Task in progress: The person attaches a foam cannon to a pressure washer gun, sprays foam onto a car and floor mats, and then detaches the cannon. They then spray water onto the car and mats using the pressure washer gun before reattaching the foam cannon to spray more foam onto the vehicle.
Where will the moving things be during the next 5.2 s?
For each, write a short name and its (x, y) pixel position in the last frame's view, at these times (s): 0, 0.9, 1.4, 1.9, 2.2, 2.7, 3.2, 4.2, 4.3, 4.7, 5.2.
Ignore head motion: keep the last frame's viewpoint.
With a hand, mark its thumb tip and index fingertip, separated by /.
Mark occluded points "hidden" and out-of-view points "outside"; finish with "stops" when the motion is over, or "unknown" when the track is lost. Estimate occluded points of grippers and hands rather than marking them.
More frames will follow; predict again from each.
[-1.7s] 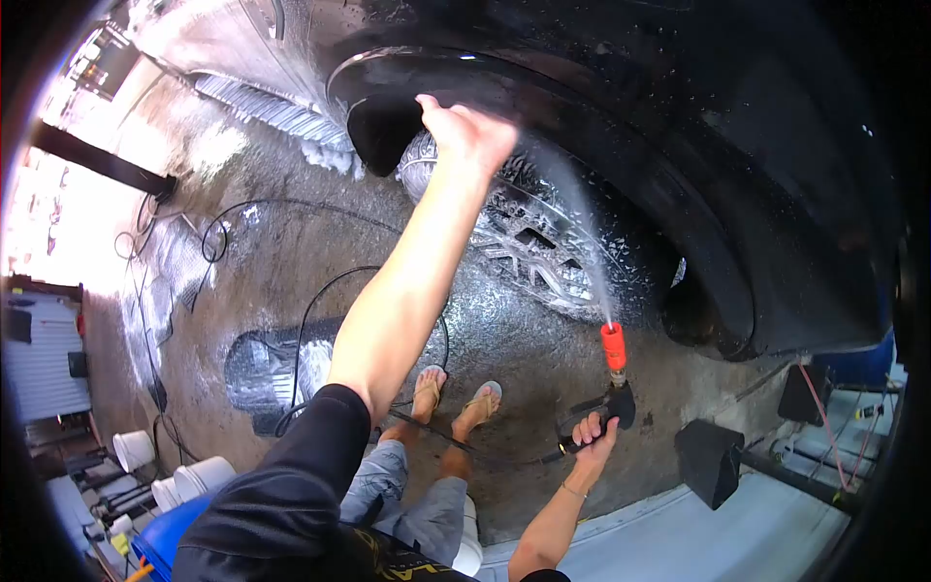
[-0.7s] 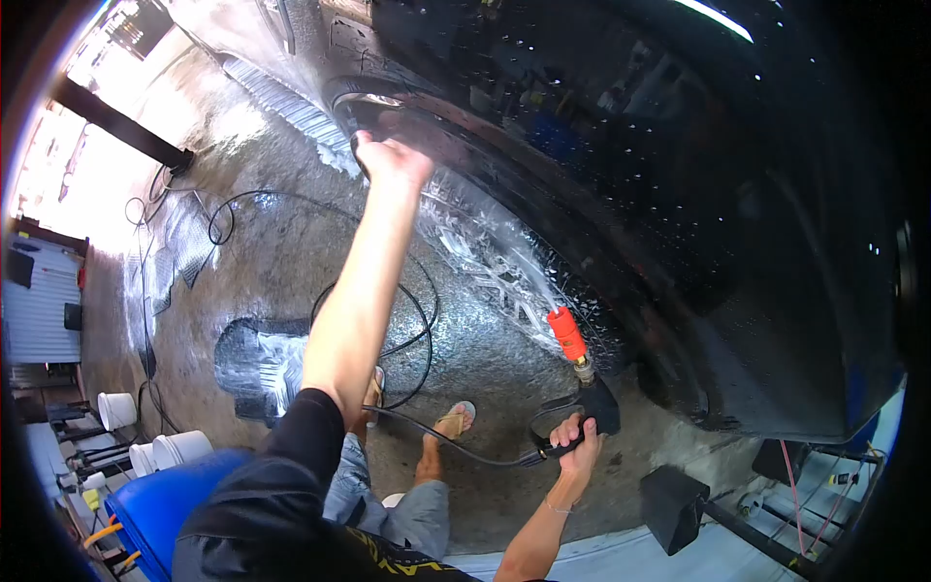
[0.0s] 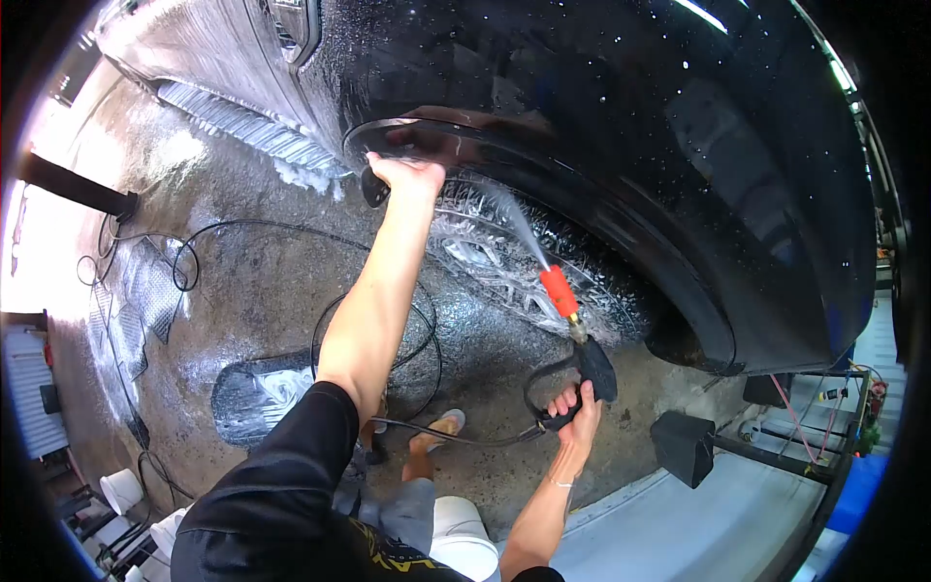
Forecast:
black pressure washer gun: (594, 370) (580, 385) (482, 388) (400, 349) (396, 343) (544, 434) (578, 421) (505, 435) (479, 446) (410, 418) (467, 418)
red spray nozzle: (559, 291) (516, 308) (435, 314) (395, 272) (401, 267) (556, 375) (577, 363) (511, 346) (501, 342) (387, 289) (436, 327)
black pressure hose: (433, 332) (411, 325) (382, 302) (418, 299) (431, 302) (457, 317) (492, 330) (483, 311) (465, 305) (458, 312) (463, 330)
left hand: (368, 155)/(406, 117) (301, 210)/(340, 199) (231, 313)/(241, 313) (301, 214)/(310, 223) (356, 197)/(365, 203) (529, 170)/(531, 154) (519, 118)/(513, 101) (371, 153)/(380, 130) (372, 162)/(388, 141) (372, 167)/(384, 156) (347, 186)/(350, 175)
right hand: (593, 382)/(582, 387) (566, 396)/(566, 400) (466, 399)/(474, 398) (389, 366)/(412, 351) (388, 355)/(409, 349) (539, 444)/(517, 453) (577, 431)/(555, 444) (481, 431)/(468, 435) (451, 442)/(438, 442) (400, 419)/(395, 417) (450, 426)/(445, 429)

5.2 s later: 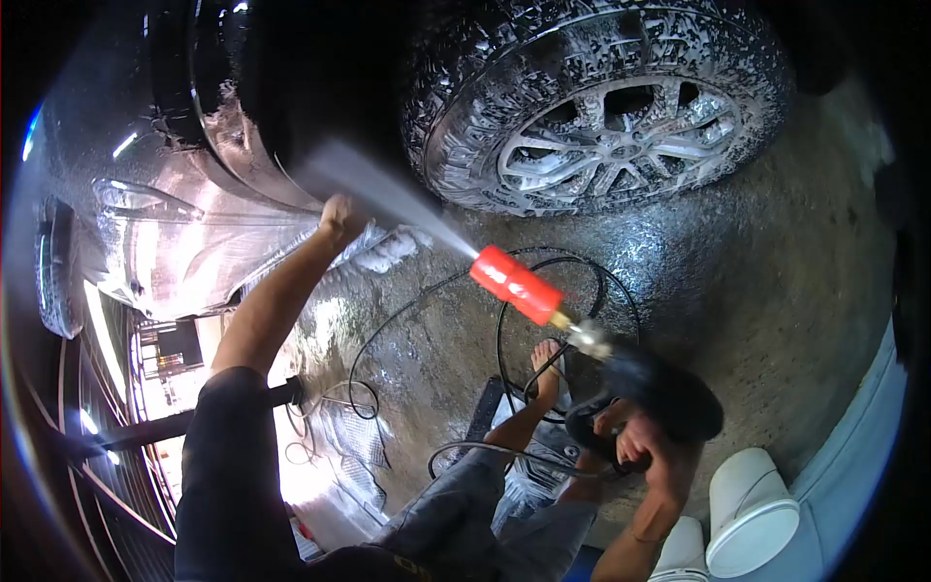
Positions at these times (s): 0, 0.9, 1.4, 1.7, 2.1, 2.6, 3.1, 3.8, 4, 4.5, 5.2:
black pressure washer gun: (662, 394) (551, 446) (584, 405) (552, 365) (547, 341) (585, 346) (588, 370) (629, 386) (676, 390) (710, 386) (747, 407)
red spray nozzle: (516, 285) (455, 297) (575, 260) (497, 226) (530, 201) (638, 212) (620, 213) (720, 253) (761, 261) (747, 210) (806, 299)
black pressure hose: (560, 259) (555, 279) (476, 299) (464, 307) (463, 297) (474, 288) (479, 315) (493, 295) (498, 295) (502, 324) (537, 328)
left hand: (362, 229)/(361, 219) (375, 268)/(378, 256) (322, 5)/outside (283, 9)/outside (284, 42)/(279, 11) (297, 21)/outside (288, 5)/outside (289, 4)/outside (287, 4)/outside outside unknown
right hand: (637, 427)/(634, 433) (546, 445)/(566, 422) (580, 386)/(604, 372) (569, 344)/(574, 340) (546, 333)/(569, 325) (571, 331)/(592, 336) (563, 355)/(590, 364) (612, 363)/(638, 377) (643, 367)/(669, 379) (679, 372)/(705, 372) (721, 394)/(729, 393)

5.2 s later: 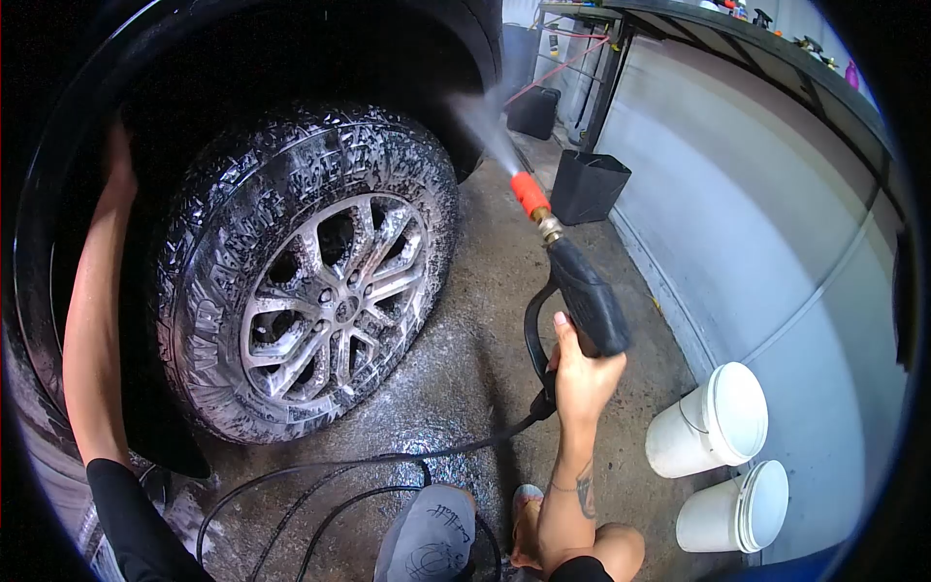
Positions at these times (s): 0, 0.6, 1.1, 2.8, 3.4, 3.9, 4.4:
black pressure washer gun: (586, 298) (569, 224) (574, 242) outside (551, 59) outside (159, 38)
red spray nozzle: (529, 194) (510, 181) (530, 187) (309, 21) (453, 70) (112, 111) (85, 168)
black pressure hose: (364, 461) (363, 457) (375, 433) (289, 423) (321, 423) (205, 456) (184, 470)
right hand: (562, 320)/(566, 319) (554, 242)/(559, 257) (565, 257)/(570, 268) (501, 10)/(518, 15) (561, 85)/(577, 96) outside (154, 94)/(181, 39)

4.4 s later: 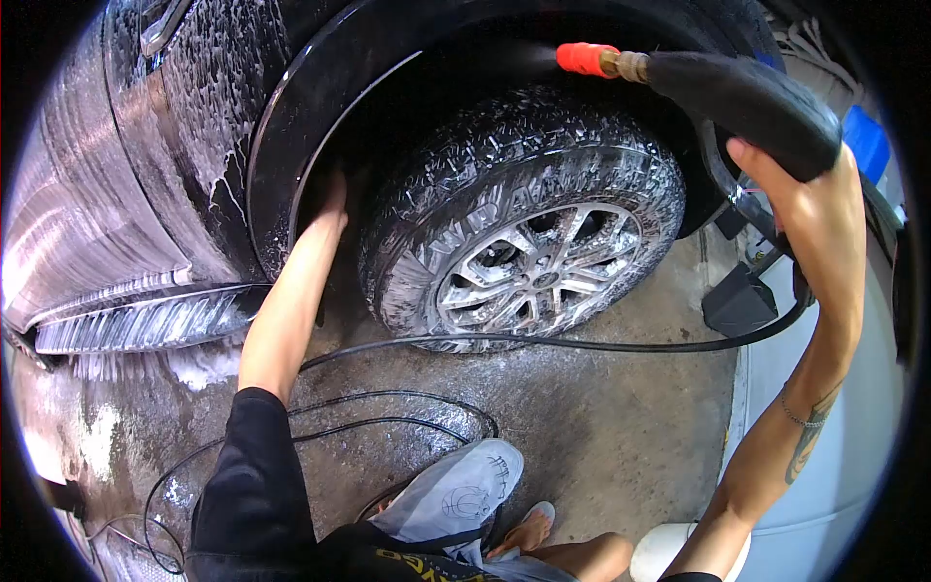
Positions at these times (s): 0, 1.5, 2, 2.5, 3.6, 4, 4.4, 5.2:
black pressure washer gun: (749, 111) (835, 232) (756, 365) (707, 400) (862, 396) hidden hidden hidden
red spray nozzle: (586, 60) (734, 137) (753, 283) (709, 318) (822, 300) (825, 152) hidden hidden
black pressure hose: (480, 338) (608, 373) (535, 372) (507, 372) (793, 307) (800, 90) hidden hidden
left hand: (360, 153)/(352, 144) (489, 7)/outside outside (514, 1)/outside (740, 389)/(715, 400) (887, 208)/(863, 228) unknown
right hand: (738, 145)/(750, 123) (824, 267)/(831, 236) (742, 368)/(740, 372) (693, 405)/(682, 416) (865, 412)/(856, 414) unknown

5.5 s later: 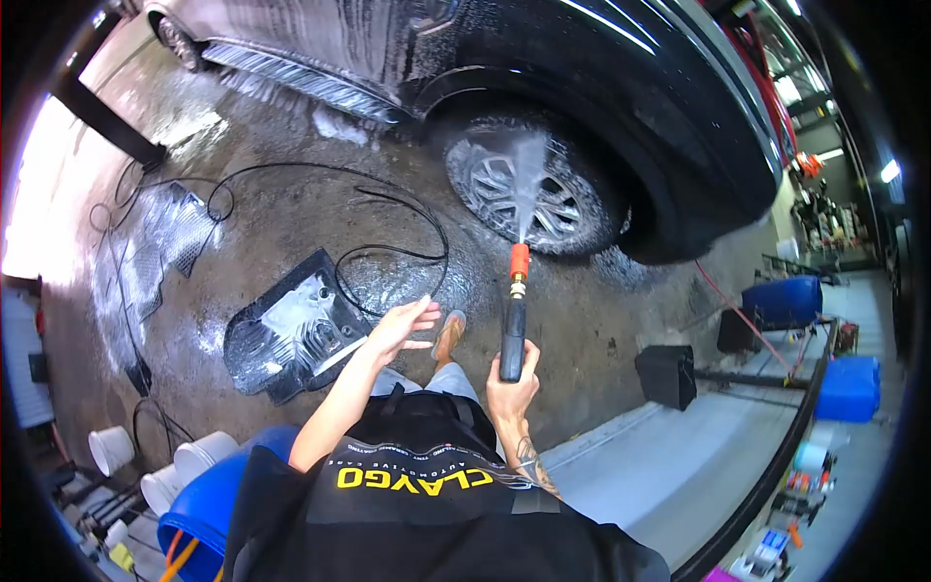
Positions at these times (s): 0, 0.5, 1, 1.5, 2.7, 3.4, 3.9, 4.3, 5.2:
black pressure washer gun: (512, 339) (543, 388) (487, 383) (533, 404) (548, 401) (407, 359) (291, 567) outside outside
red spray nozzle: (519, 262) (551, 312) (484, 333) (543, 334) (545, 336) (383, 241) (195, 575) outside outside
black pressure hose: (429, 221) (436, 256) (417, 251) (417, 262) (440, 247) (251, 252) (331, 556) (250, 560) (235, 568)
left hand: (425, 299)/(436, 309) (359, 325)/(376, 334) (324, 341)/(345, 347) (327, 338)/(347, 343) (333, 329)/(346, 336) (382, 294)/(404, 294) (241, 574)/(241, 564) outside outside
right hand: (499, 355)/(522, 340) (526, 400)/(547, 390) (477, 404)/(495, 389) (518, 418)/(538, 410) (535, 416)/(551, 403) (408, 276)/(395, 243) outside unknown

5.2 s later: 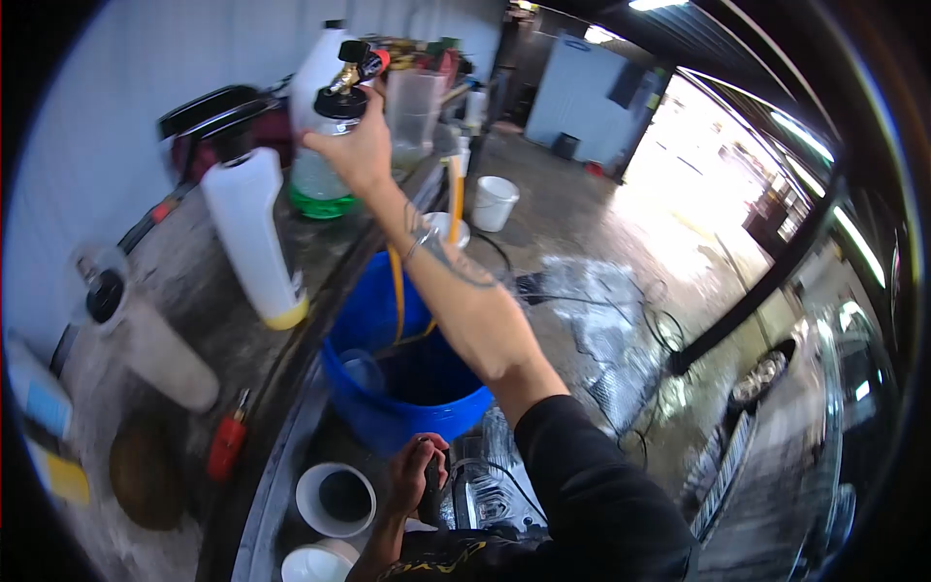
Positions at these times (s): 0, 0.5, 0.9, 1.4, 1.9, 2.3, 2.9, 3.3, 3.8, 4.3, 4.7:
black pressure washer gun: (431, 487) (577, 559) outside outside outside outside outside outside hidden hidden hidden
foam cannon with green soap and orange tip: (332, 145) (691, 473) outside outside outside outside outside outside hidden hidden hidden
black pressure hose: (516, 487) outside outside outside outside outside (713, 573) (708, 574) outside (724, 574) (727, 566)
left hand: (429, 443)/(443, 448) (625, 541)/(623, 542) outside outside outside outside outside outside unknown
right hand: (309, 136)/(378, 85) (647, 499)/(714, 476) outside unknown

